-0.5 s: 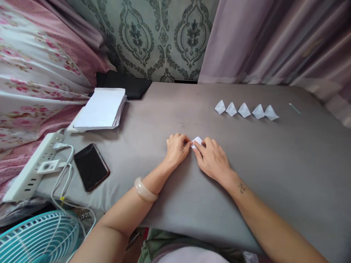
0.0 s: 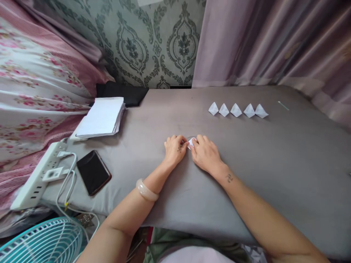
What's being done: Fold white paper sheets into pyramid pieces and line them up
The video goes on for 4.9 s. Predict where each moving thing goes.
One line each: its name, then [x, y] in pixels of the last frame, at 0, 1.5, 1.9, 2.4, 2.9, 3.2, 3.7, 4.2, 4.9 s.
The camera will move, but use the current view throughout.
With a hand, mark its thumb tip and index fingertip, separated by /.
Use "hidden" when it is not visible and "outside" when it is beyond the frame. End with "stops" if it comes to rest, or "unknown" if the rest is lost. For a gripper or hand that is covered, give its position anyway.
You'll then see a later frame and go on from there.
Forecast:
folded white paper piece: [191, 143] [192, 140] [185, 139] [192, 140] [194, 140] [193, 140] stops
left hand: [187, 142]/[187, 143] [189, 135]/[186, 139] [184, 131]/[180, 137] [195, 142]/[192, 141] [190, 142]/[191, 143] [190, 143]/[190, 145] [187, 144]/[186, 145] stops
right hand: [192, 145]/[192, 143] [197, 141]/[198, 147] [189, 144]/[187, 147] [195, 139]/[193, 139] [198, 140]/[195, 137] [198, 142]/[195, 143] [197, 143]/[196, 145] [197, 142]/[200, 145] [197, 142]/[197, 142]

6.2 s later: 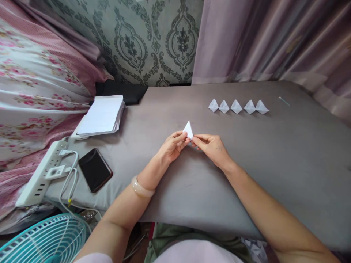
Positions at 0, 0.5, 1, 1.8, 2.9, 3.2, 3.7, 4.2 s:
folded white paper piece: [188, 131] [190, 133] [198, 142] [189, 131] [198, 148] [197, 153] [193, 136] [191, 139]
left hand: [187, 134]/[185, 134] [191, 136]/[189, 138] [199, 143]/[196, 145] [191, 134]/[190, 133] [194, 143]/[193, 148] [197, 154]/[196, 155] [196, 141]/[190, 133] [194, 141]/[192, 133]
right hand: [191, 139]/[190, 139] [195, 139]/[194, 142] [197, 134]/[196, 135] [197, 137]/[191, 129] [200, 145]/[198, 152] [201, 150]/[198, 156] [195, 138]/[196, 138] [193, 139]/[195, 134]

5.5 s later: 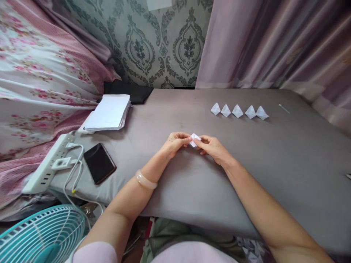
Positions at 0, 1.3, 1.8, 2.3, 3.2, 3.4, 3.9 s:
left hand: [195, 139]/[193, 140] [194, 141]/[194, 140] [194, 142]/[197, 145] [189, 149]/[194, 150] [194, 142]/[192, 142] [196, 144]/[194, 144] [195, 138]/[194, 137]
right hand: [192, 141]/[193, 142] [197, 141]/[197, 140] [201, 141]/[196, 142] [203, 144]/[196, 144] [197, 141]/[197, 139] [197, 142]/[197, 140] [197, 137]/[198, 135]

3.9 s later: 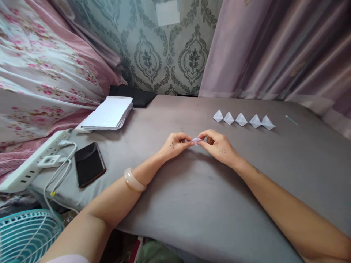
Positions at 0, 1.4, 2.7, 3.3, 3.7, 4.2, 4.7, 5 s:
right hand: [198, 141]/[199, 140] [199, 143]/[197, 147] [198, 143]/[202, 145] [196, 149]/[192, 145] [201, 147]/[192, 144] [203, 152]/[194, 145] [203, 149]/[197, 149] [197, 149]/[197, 144]

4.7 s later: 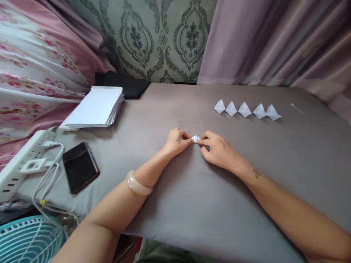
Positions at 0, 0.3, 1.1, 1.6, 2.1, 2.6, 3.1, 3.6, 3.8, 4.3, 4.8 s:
folded white paper piece: [196, 139] [199, 140] [201, 143] [198, 143] [200, 144] [199, 146] [199, 146] [200, 145] [199, 144] stops
left hand: [193, 140]/[190, 141] [195, 142]/[193, 142] [199, 144]/[198, 142] [197, 145]/[196, 144] [199, 142]/[199, 142] [199, 144]/[198, 144] [197, 143]/[197, 143] [188, 144]/[194, 145] [187, 144]/[195, 145] [192, 141]/[189, 145] [190, 144]/[190, 146]
right hand: [204, 146]/[198, 145] [197, 146]/[198, 140] [198, 146]/[199, 143] [198, 144]/[198, 145] [200, 148]/[197, 139] [202, 144]/[200, 145] [204, 144]/[200, 144] [212, 145]/[205, 142] [212, 145]/[203, 145] [210, 149]/[202, 148] [203, 149]/[204, 155]

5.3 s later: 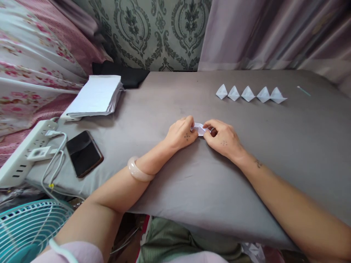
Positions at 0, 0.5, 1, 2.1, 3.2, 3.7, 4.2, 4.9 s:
folded white paper piece: [200, 129] [199, 134] [194, 126] [192, 123] [207, 91] [209, 90] [211, 89] [212, 91]
left hand: [193, 131]/[194, 128] [193, 131]/[199, 130] [193, 120]/[197, 118] [192, 116]/[195, 113] [183, 112]/[185, 112] [184, 113]/[187, 114] [185, 113]/[187, 115] [161, 109]/[162, 108]
right hand: [207, 133]/[202, 129] [202, 136]/[196, 132] [199, 135]/[194, 132] [194, 133]/[196, 135] [208, 97]/[205, 100] [211, 96]/[208, 95] [206, 100]/[205, 97] [186, 138]/[183, 138]

